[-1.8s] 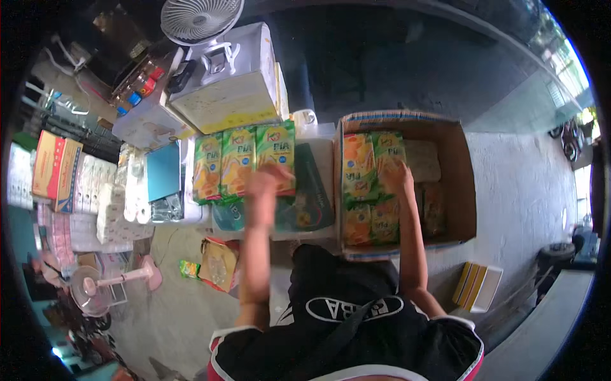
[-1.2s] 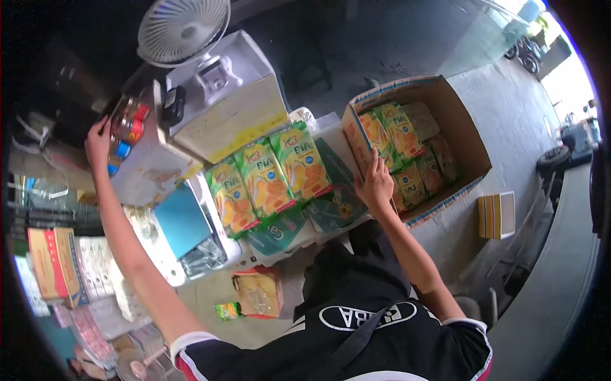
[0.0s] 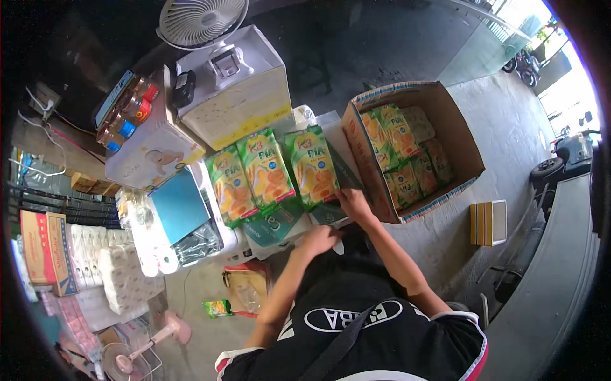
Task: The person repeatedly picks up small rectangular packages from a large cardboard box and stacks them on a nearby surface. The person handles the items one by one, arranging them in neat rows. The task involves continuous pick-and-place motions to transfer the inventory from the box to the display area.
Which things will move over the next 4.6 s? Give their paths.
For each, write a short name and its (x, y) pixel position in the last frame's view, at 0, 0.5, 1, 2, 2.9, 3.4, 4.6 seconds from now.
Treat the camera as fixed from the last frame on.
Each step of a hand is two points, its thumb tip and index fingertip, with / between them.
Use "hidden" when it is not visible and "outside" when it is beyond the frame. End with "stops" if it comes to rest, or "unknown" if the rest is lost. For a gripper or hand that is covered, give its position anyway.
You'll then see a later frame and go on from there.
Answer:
green Pia cake packet: (313, 167) (326, 188) (338, 206) (445, 139) (407, 132) (403, 125) (420, 126)
left hand: (337, 236)/(331, 234) (315, 217)/(310, 226) (325, 224)/(326, 230) (403, 181)/(399, 177) (397, 183)/(392, 169) (415, 182)/(409, 172) (274, 194)/(255, 190)
right hand: (337, 193)/(341, 199) (349, 212)/(350, 211) (358, 220)/(366, 228) (454, 140)/(457, 147) (417, 146)/(418, 129) (412, 128)/(413, 118) (373, 185)/(369, 174)

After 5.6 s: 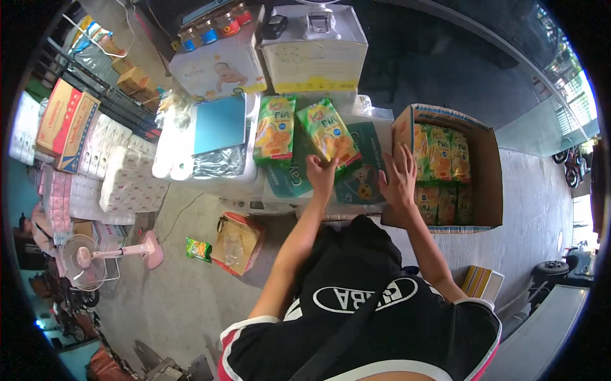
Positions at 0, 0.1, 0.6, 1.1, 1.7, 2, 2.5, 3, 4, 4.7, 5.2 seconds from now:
green Pia cake packet: (329, 134) (332, 136) (343, 161) (345, 176) (430, 165) (490, 172) (475, 175) (478, 169) (465, 170) (475, 167) (475, 167)
green Pia cake packet: (275, 129) (275, 129) (275, 129) (275, 129) (275, 129) (275, 129) (275, 129) (275, 129) (275, 129) (275, 129) (290, 135)
left hand: (335, 158)/(319, 160) (338, 160)/(323, 162) (331, 188)/(326, 183) (330, 193)/(324, 200) (435, 205)/(425, 199) (469, 210)/(467, 198) (434, 195)/(446, 183) (435, 202)/(439, 186) (452, 214)/(449, 198) (284, 159)/(299, 172) (313, 159)/(315, 167)
right hand: (386, 171)/(388, 152) (374, 170)/(376, 152) (349, 188)/(367, 179) (353, 202)/(365, 213) (451, 193)/(433, 181) (499, 194)/(499, 188) (480, 190)/(486, 192) (485, 191)/(492, 191) (464, 193)/(465, 190) (403, 183)/(402, 180) (349, 194)/(351, 191)

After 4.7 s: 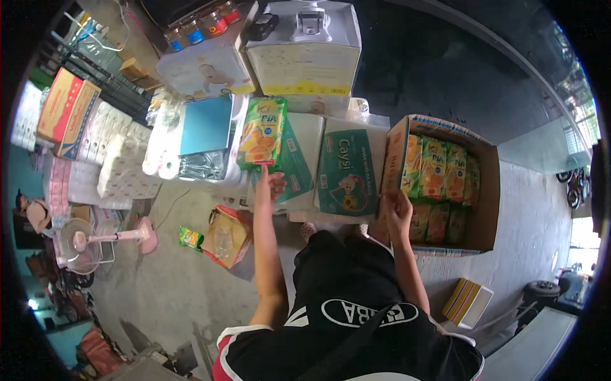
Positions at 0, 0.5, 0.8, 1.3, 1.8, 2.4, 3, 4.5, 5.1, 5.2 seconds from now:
green Pia cake packet: (263, 132) (271, 141) (318, 172) (313, 175) (420, 204) (422, 224) (415, 219) (415, 221) (419, 224) (420, 227)
left hand: (265, 165)/(281, 178) (294, 167)/(297, 174) (329, 234)/(326, 242) (278, 196)/(277, 188) (370, 219)/(386, 175) (398, 214)/(401, 207) (397, 217)/(395, 204) (395, 218)/(396, 208) (401, 222)/(401, 214) (418, 227)/(420, 219)
right hand: (388, 197)/(387, 194) (327, 207)/(331, 203) (326, 185)/(340, 183) (317, 187)/(322, 199) (395, 236)/(406, 258) (420, 232)/(420, 230) (420, 215)/(426, 214) (422, 221)/(425, 214) (427, 218)/(432, 212) (429, 218)/(435, 212)

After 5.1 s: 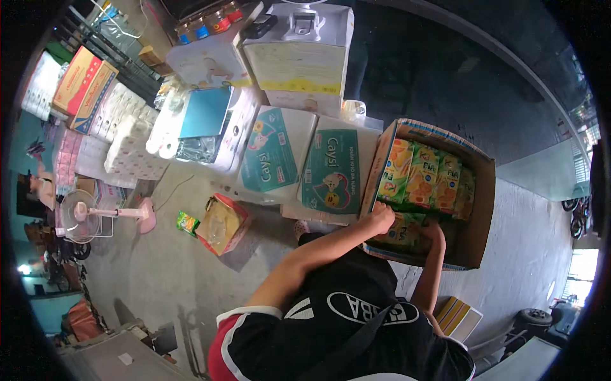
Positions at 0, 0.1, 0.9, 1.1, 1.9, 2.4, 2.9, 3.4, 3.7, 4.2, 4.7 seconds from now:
green Pia cake packet: (403, 231) (403, 233) (391, 223) (391, 223) (400, 227) (396, 228) (428, 214) (307, 149) (254, 124) stops
left hand: (383, 226)/(385, 218) (398, 232)/(402, 225) (291, 204)/(282, 202) (293, 211)/(284, 203) (392, 227)/(391, 212) (376, 216)/(380, 212) (394, 213)/(395, 209) (268, 157)/(267, 157) (273, 144)/(265, 124) (263, 144)/(265, 125) (265, 138)/(263, 124)
right hand: (415, 227)/(421, 222) (416, 227)/(423, 222) (340, 225)/(351, 224) (348, 224)/(351, 223) (407, 237)/(416, 232) (412, 229)/(415, 229) (468, 213)/(485, 203) (301, 189)/(305, 164) (276, 167)/(282, 144) (279, 204)/(278, 180) (323, 181)/(326, 176)

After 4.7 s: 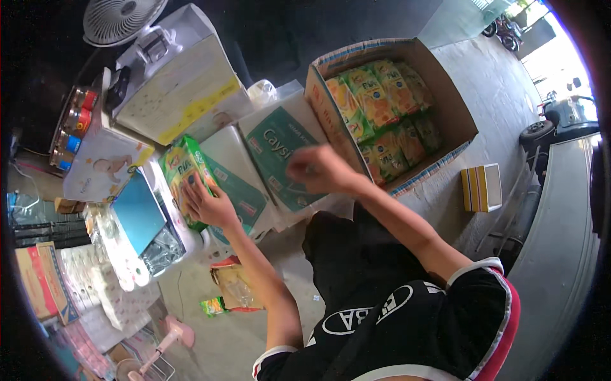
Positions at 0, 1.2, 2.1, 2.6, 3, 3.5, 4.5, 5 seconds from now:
green Pia cake packet: (349, 109) (365, 113) (211, 140) (219, 153) (220, 157) (239, 162) (230, 167) (218, 153)
left hand: (208, 183)/(195, 173) (383, 149)/(381, 140) (241, 186)/(237, 172) (236, 192)/(235, 177) (251, 211)/(248, 207) (251, 215)/(263, 217) (203, 164)/(199, 164) (234, 179)/(204, 171)
right hand: (295, 177)/(294, 170) (381, 117)/(386, 112) (268, 171)/(247, 151) (266, 201)/(246, 169) (263, 195)/(247, 168) (273, 205)/(260, 195) (262, 181)/(261, 184) (243, 172)/(244, 174)

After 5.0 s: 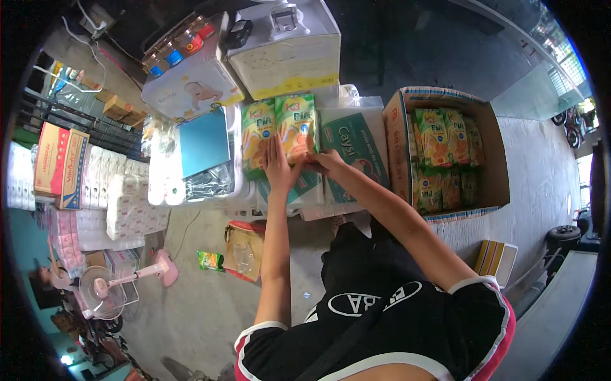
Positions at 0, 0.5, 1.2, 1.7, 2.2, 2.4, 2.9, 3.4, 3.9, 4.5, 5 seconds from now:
green Pia cake packet: (433, 137) (433, 137) (422, 140) (433, 155) (437, 144) (354, 121) (336, 135) (331, 126) (337, 127) stops
left hand: (302, 153)/(281, 135) (372, 176)/(370, 178) (421, 166)/(403, 159) (428, 162)/(417, 168) (419, 187)/(409, 172) (347, 165)/(342, 157) (337, 190)/(325, 170) (334, 179)/(320, 168) (327, 174)/(314, 165) (446, 160)/(445, 160) (448, 161)/(432, 158)
right hand: (307, 152)/(307, 155) (433, 160)/(427, 156) (426, 177)/(429, 172) (442, 170)/(443, 170) (436, 189)/(442, 184) (379, 165)/(381, 152) (350, 170)/(357, 161) (344, 147)/(340, 146) (400, 142)/(391, 136) (447, 154)/(434, 157) (453, 152)/(447, 154)

